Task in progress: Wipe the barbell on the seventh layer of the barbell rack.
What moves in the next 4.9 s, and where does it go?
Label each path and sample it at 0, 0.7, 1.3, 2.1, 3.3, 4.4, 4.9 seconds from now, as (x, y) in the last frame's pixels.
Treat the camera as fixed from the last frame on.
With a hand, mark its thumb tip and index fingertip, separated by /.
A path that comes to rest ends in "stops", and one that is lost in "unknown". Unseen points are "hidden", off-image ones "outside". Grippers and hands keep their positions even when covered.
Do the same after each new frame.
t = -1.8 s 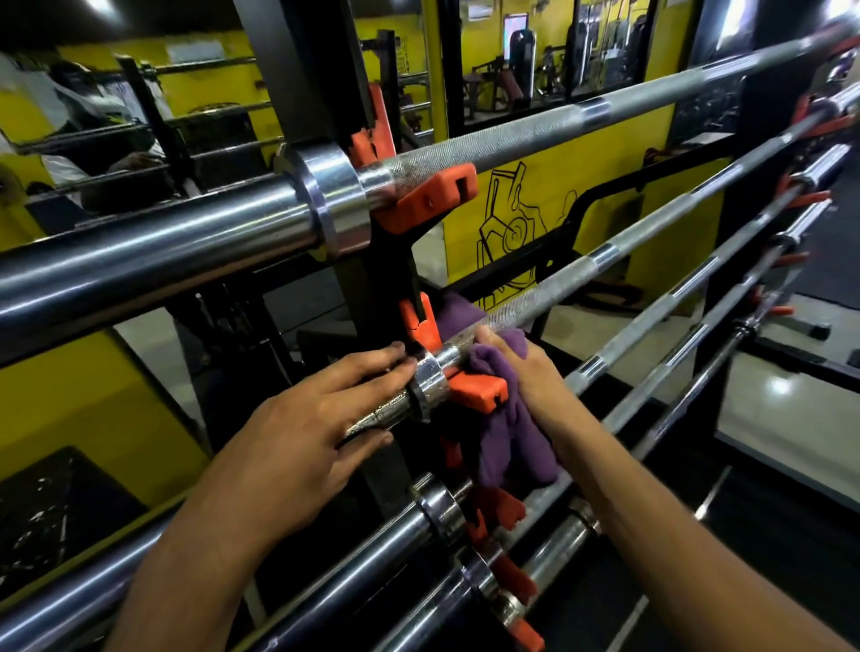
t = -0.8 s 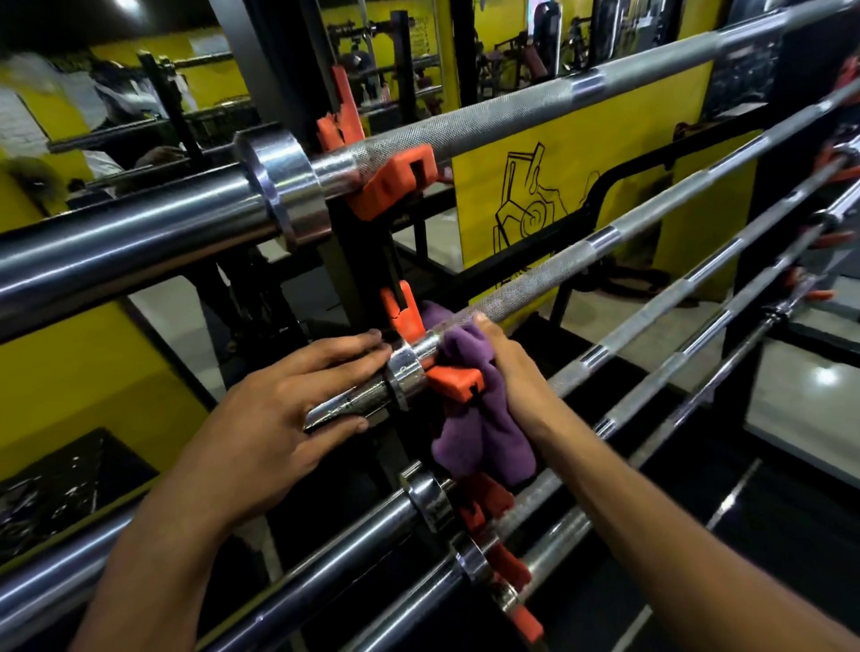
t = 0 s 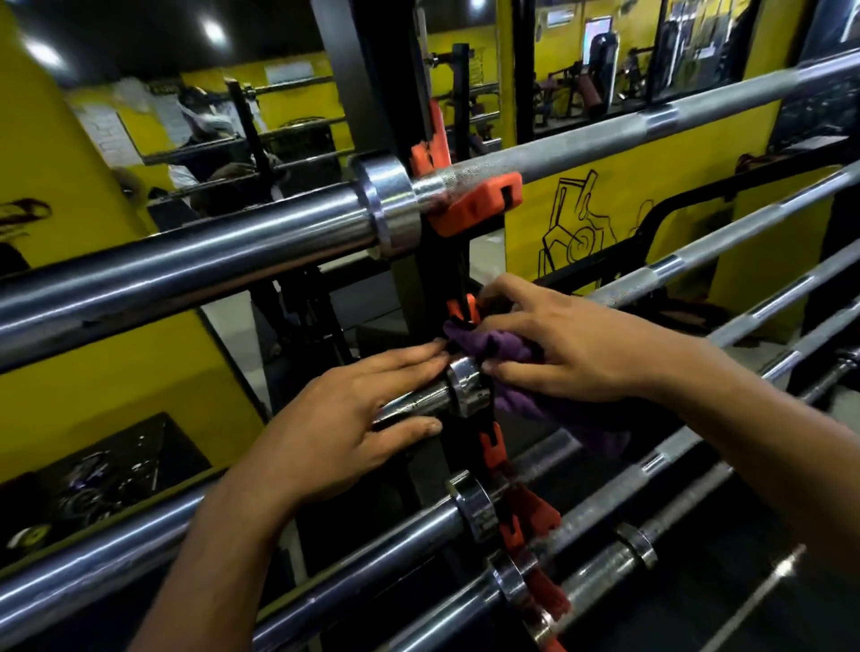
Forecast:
purple cleaning cloth: (524, 383) (592, 396) (580, 438) outside outside outside outside
left hand: (439, 425)/(453, 349) (434, 413)/(448, 345) (568, 459)/(531, 334) outside/(412, 613) outside outside outside
right hand: (483, 367)/(475, 351) (516, 379)/(485, 379) (591, 400)/(573, 403) (505, 633)/(493, 569) outside outside outside

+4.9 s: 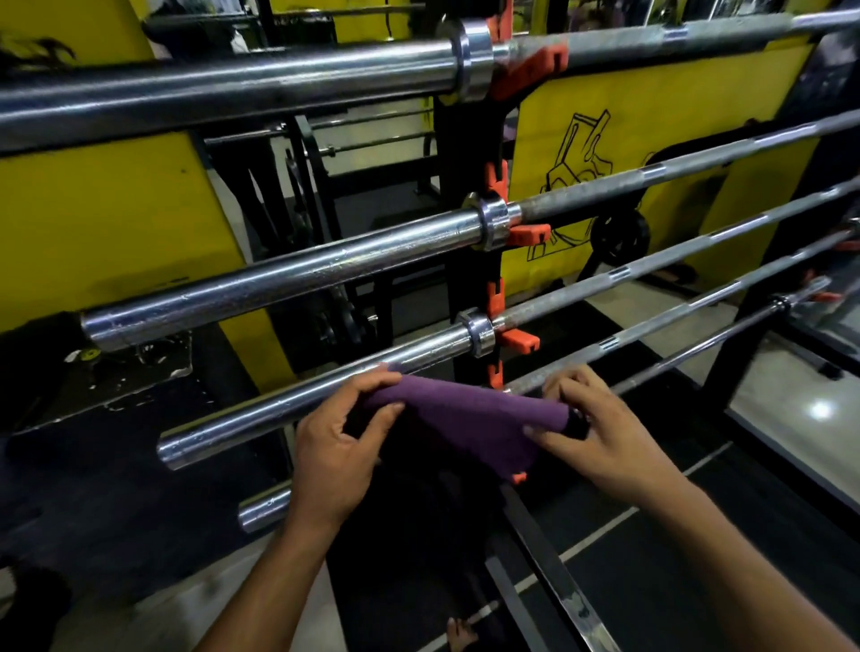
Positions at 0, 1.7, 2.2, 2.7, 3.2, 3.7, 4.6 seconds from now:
purple cleaning cloth: (470, 419) (479, 303) (463, 293) (450, 284) (428, 203) (411, 211) (420, 216)
left hand: (403, 400)/(401, 369) (347, 276)/(380, 229) stops
right hand: (529, 423)/(536, 411) (492, 281)/(487, 252) unknown

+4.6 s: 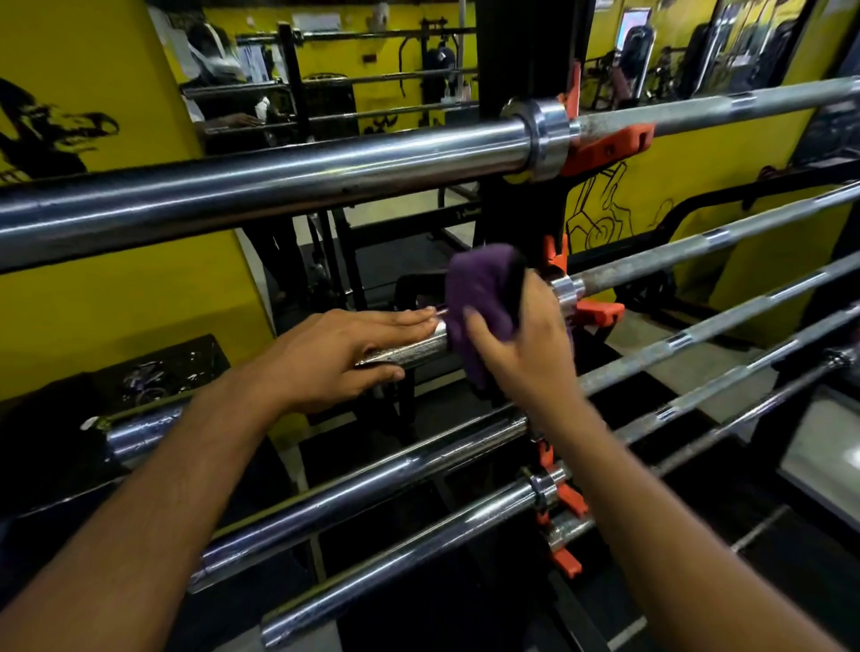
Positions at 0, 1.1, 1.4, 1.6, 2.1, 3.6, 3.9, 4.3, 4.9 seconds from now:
purple cleaning cloth: (481, 298) (468, 282) (445, 272) (390, 313) (432, 294) (494, 344) (507, 319) (493, 339) (447, 355)
left hand: (401, 375)/(443, 315) (259, 411)/(295, 336) (221, 424)/(263, 350) (225, 423)/(264, 353) (219, 416)/(264, 352) (322, 415)/(356, 330) stops
right hand: (465, 320)/(492, 285) (465, 291)/(477, 271) (427, 288)/(428, 262) (381, 317)/(402, 301) (406, 296)/(444, 281) (544, 340)/(506, 324) (519, 292)/(537, 328) (544, 317)/(507, 321) (500, 333)/(448, 319)

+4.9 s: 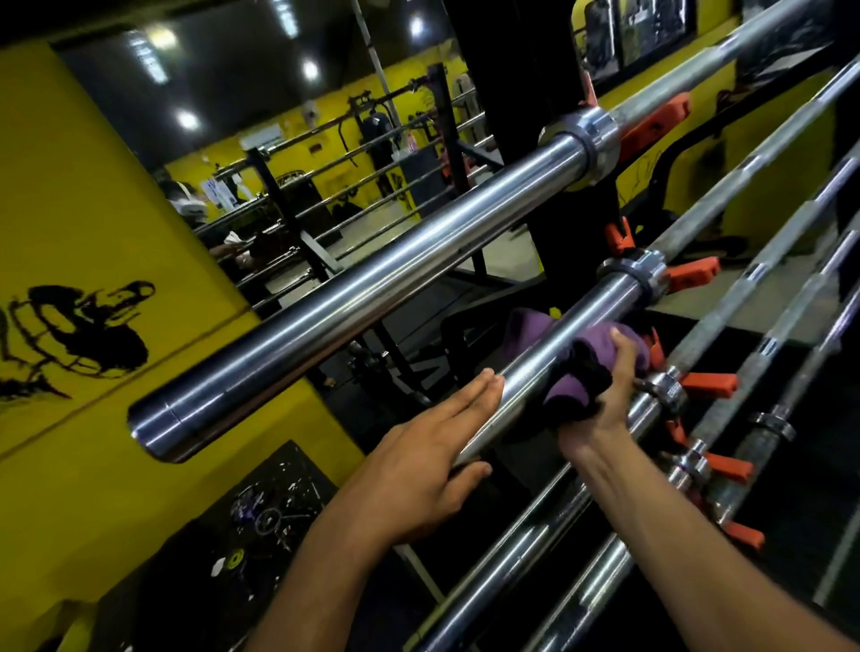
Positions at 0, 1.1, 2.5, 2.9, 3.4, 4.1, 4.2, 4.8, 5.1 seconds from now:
purple cleaning cloth: (580, 366) (514, 438) hidden hidden hidden (512, 442) (495, 456) (485, 450) (392, 557)
left hand: (493, 466)/(508, 374) (386, 538)/(399, 466) unknown
right hand: (619, 327)/(572, 331) (527, 396)/(486, 397) unknown

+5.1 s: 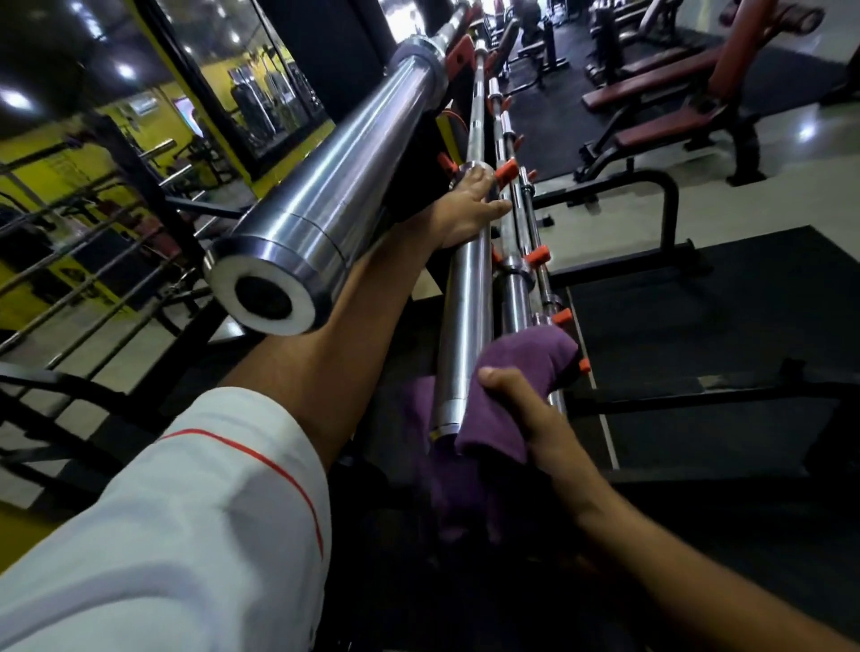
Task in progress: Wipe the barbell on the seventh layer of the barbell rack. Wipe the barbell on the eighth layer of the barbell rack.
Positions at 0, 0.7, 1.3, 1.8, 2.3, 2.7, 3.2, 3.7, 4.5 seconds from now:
purple cleaning cloth: (490, 423) (498, 480) (749, 473) outside outside outside outside outside (698, 90)
left hand: (503, 212)/(482, 181) (484, 213)/(466, 202) (633, 426)/(623, 387) outside outside outside outside outside/(852, 203) (689, 115)/(665, 123)
right hand: (466, 374)/(442, 390) (487, 449)/(469, 441) (728, 475)/(729, 469) outside outside outside outside outside (708, 57)/(699, 58)

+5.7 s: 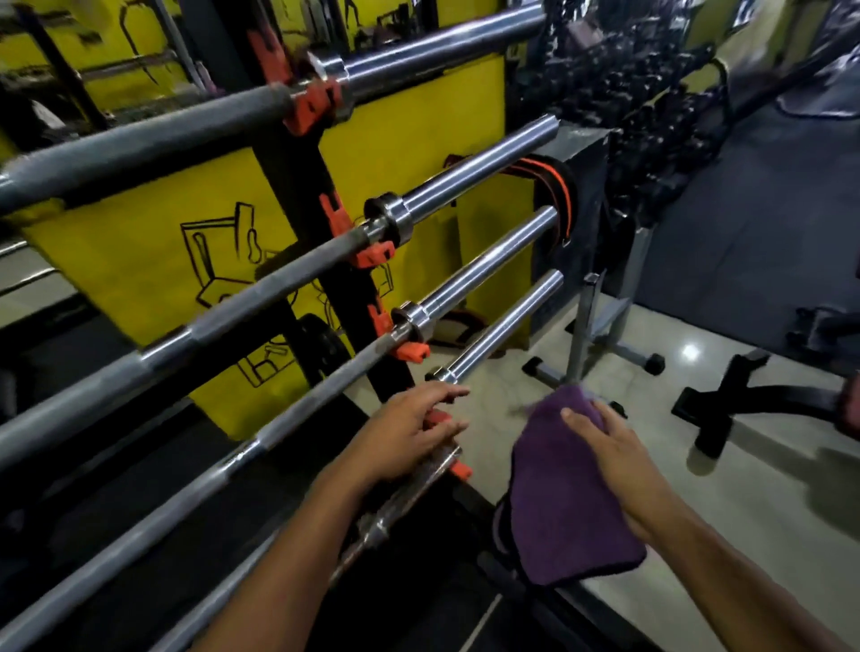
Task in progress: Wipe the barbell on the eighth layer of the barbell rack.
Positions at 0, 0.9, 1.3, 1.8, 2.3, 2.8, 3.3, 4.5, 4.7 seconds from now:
purple cleaning cloth: (564, 491) (539, 204) (526, 227) (547, 232) (541, 239) (508, 262) (462, 302) (465, 292) (476, 286)
left hand: (468, 420)/(472, 387) (470, 300)/(483, 256) (471, 299)/(484, 255) (472, 296)/(485, 253) (473, 297)/(485, 256) (428, 325)/(439, 297) (418, 332)/(423, 304) (402, 344)/(408, 316) (401, 344)/(409, 315)
right hand: (563, 408)/(555, 404) (530, 202)/(526, 202) (505, 218)/(514, 230) (503, 216)/(517, 227) (508, 214)/(517, 227) (494, 213)/(489, 211) (445, 280)/(444, 275) (438, 253)/(442, 266) (417, 276)/(439, 289)

